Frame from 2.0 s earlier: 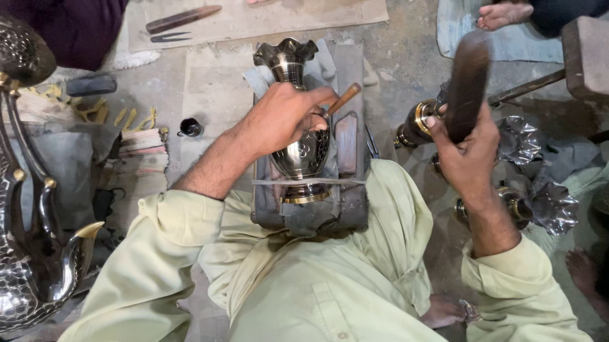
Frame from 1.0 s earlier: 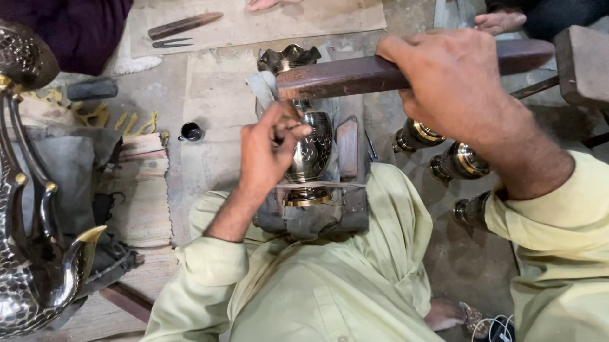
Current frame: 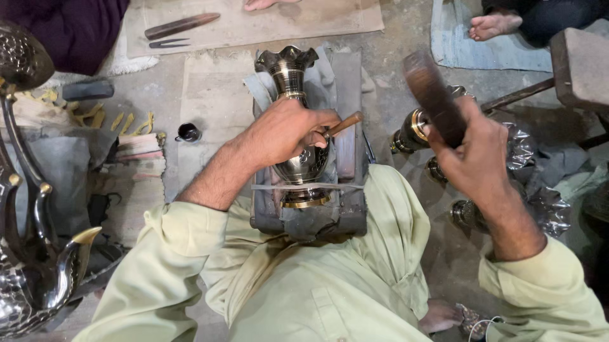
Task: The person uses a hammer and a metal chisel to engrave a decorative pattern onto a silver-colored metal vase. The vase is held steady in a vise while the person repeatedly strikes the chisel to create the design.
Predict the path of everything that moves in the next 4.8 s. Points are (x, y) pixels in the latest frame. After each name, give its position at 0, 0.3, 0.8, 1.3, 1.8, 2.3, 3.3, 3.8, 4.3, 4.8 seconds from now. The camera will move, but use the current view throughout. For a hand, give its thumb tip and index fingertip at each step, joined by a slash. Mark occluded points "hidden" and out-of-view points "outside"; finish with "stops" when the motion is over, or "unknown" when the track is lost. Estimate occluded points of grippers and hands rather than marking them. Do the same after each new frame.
dark wooden mallet stick: (445, 114) (428, 138) (425, 95) (399, 61) (394, 71) (414, 90) (445, 104) (427, 98) (335, 46) (403, 59)
small metal chisel with brown handle: (341, 126) (341, 124) (316, 114) (288, 111) (271, 101) (307, 116) (319, 133) (304, 123) (269, 121) (289, 116)
left hand: (325, 142)/(330, 127) (323, 141)/(333, 125) (305, 131)/(310, 112) (301, 125)/(285, 112) (292, 123)/(279, 109) (308, 138)/(300, 118) (303, 144)/(312, 130) (299, 138)/(303, 122) (286, 135)/(270, 134) (293, 137)/(287, 123)
right hand: (430, 130)/(448, 118) (427, 157)/(434, 131) (423, 107)/(429, 83) (387, 74)/(369, 48) (396, 88)/(390, 62) (412, 108)/(406, 78) (423, 121)/(444, 108) (419, 115)/(413, 85) (349, 65)/(332, 28) (381, 73)/(360, 43)

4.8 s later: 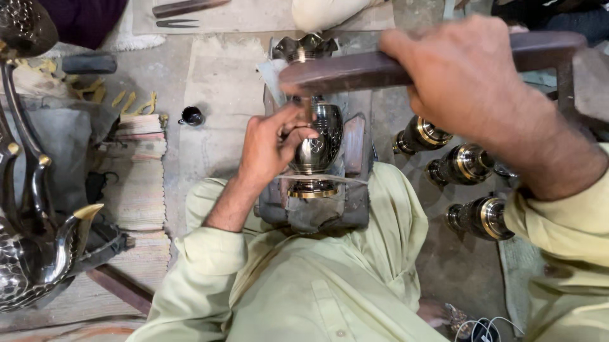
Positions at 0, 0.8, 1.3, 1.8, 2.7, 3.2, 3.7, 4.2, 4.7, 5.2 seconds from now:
dark wooden mallet stick: (433, 63) (437, 107) (421, 68) (314, 44) (417, 69) (445, 87) (452, 119) (421, 87) (387, 56) (321, 64)
small metal chisel with brown handle: (307, 111) (325, 133) (294, 122) (270, 128) (293, 128) (302, 128) (318, 141) (288, 125) (279, 134) (273, 141)
left hand: (310, 133)/(305, 118) (300, 149)/(322, 135) (292, 135)/(293, 116) (293, 136)/(279, 132) (302, 141)/(293, 133) (295, 146)/(306, 127) (293, 157)/(318, 136) (298, 135)/(292, 121) (294, 140)/(284, 135) (297, 141)/(282, 136)
right hand: (409, 75)/(392, 43) (439, 123)/(436, 92) (414, 83)/(398, 56) (328, 68)/(300, 26) (407, 87)/(391, 59) (432, 102)/(419, 78) (445, 128)/(437, 106) (415, 89)/(416, 69) (346, 70)/(327, 57) (306, 75)/(281, 53)

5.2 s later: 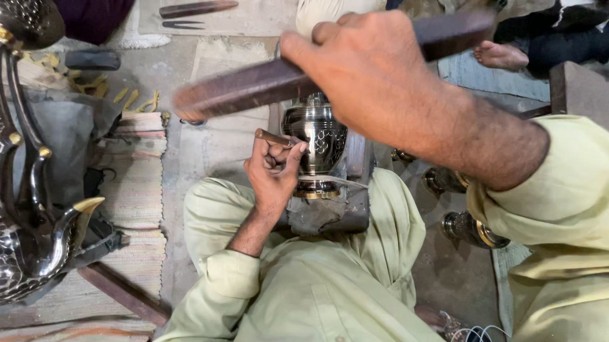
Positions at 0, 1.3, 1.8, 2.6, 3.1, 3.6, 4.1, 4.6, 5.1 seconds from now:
dark wooden mallet stick: (338, 66) (492, 151) (429, 175) (435, 182) (455, 180) (424, 145) (446, 108) (463, 146) (446, 168)
small metal chisel with brown handle: (280, 141) (337, 143) (297, 110) (357, 150) (354, 153) (311, 123) (330, 131) (339, 142) (352, 148)
left hand: (304, 142)/(289, 136) (310, 151)/(334, 136) (308, 132)/(304, 111) (321, 147)/(353, 141) (318, 147)/(348, 141) (321, 138)/(310, 126) (326, 142)/(327, 126) (325, 153)/(338, 140) (327, 152)/(351, 141)
right hand: (322, 77)/(300, 54) (448, 146)/(468, 138) (405, 186)/(416, 169) (429, 191)/(439, 167) (440, 186)/(456, 153) (418, 153)/(423, 124) (427, 109)/(436, 82) (457, 157)/(453, 128) (450, 181)/(452, 157)

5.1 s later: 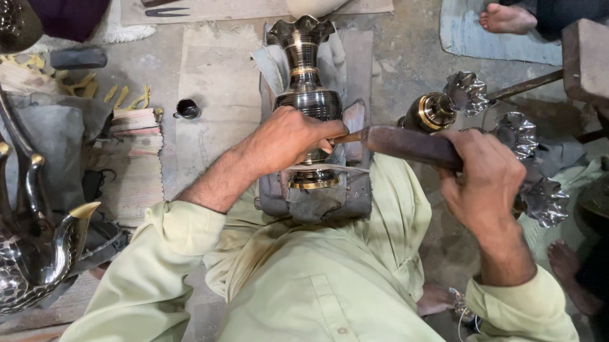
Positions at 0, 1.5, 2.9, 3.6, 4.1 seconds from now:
dark wooden mallet stick: (442, 153) (437, 166) (433, 106) (445, 152) (413, 172)
small metal chisel with brown handle: (343, 139) (355, 143) (323, 127) (356, 142) (350, 107)
left hand: (317, 144)/(341, 131) (326, 142)/(351, 134) (320, 140)/(323, 124) (327, 148)/(350, 137) (347, 134)/(348, 110)
right hand: (447, 166)/(448, 142) (425, 172)/(443, 153) (425, 102)/(423, 79) (446, 165)/(452, 140) (397, 186)/(406, 167)

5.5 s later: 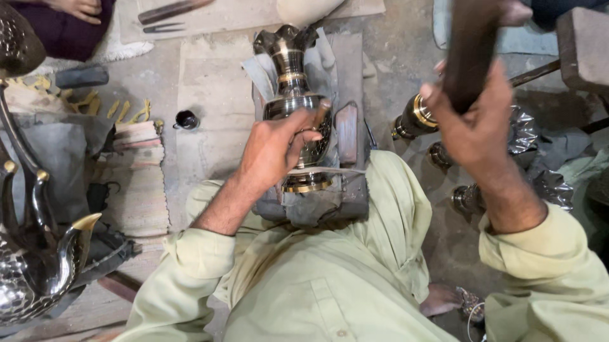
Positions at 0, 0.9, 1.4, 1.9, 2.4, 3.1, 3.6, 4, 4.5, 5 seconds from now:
dark wooden mallet stick: (468, 66) (429, 85) (429, 84) (463, 95) (440, 124) (432, 104) (417, 63) (428, 56) (454, 73) (418, 123)
small metal chisel with brown handle: (319, 117) (305, 120) (321, 122) (308, 100) (352, 118) (343, 112) (308, 117) (295, 119) (317, 116) (340, 103)
left hand: (306, 134)/(311, 120) (313, 134)/(302, 125) (315, 137)/(318, 118) (316, 123)/(307, 103) (336, 136)/(351, 110) (321, 130)/(328, 113) (307, 131)/(307, 111) (312, 129)/(295, 125) (321, 130)/(315, 116) (332, 122)/(339, 100)
right hand: (428, 91)/(445, 72) (408, 91)/(395, 67) (429, 106)/(431, 73) (432, 116)/(447, 92) (411, 139)/(424, 125) (431, 114)/(437, 94) (416, 86)/(413, 50) (419, 67)/(432, 39) (433, 91)/(423, 63) (406, 146)/(418, 125)

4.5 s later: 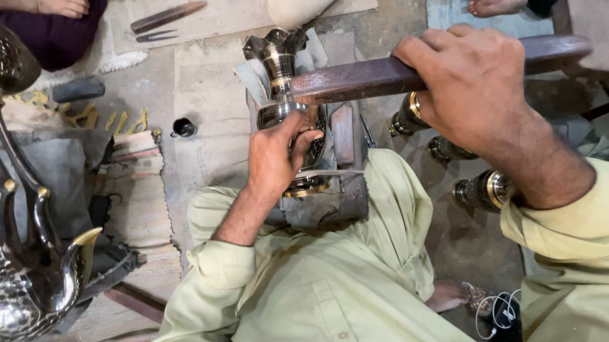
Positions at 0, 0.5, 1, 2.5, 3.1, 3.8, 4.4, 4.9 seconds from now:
dark wooden mallet stick: (442, 68) (412, 120) (426, 120) (405, 45) (392, 85) (411, 71) (392, 44) (349, 48)
small metal chisel with brown handle: (309, 118) (331, 103) (343, 109) (275, 111) (305, 92) (314, 100) (283, 111) (274, 125)
left hand: (314, 131)/(307, 117) (324, 122)/(330, 101) (328, 132)/(337, 105) (294, 119)/(277, 117) (315, 116)/(310, 96) (300, 122)/(306, 99) (296, 121)/(280, 118) (295, 124)/(277, 123)
right hand: (423, 87)/(410, 60) (400, 143)/(412, 121) (425, 128)/(431, 103) (388, 58)/(377, 36) (388, 110)/(392, 80) (417, 92)/(418, 62) (382, 59)/(365, 29) (347, 58)/(331, 40)

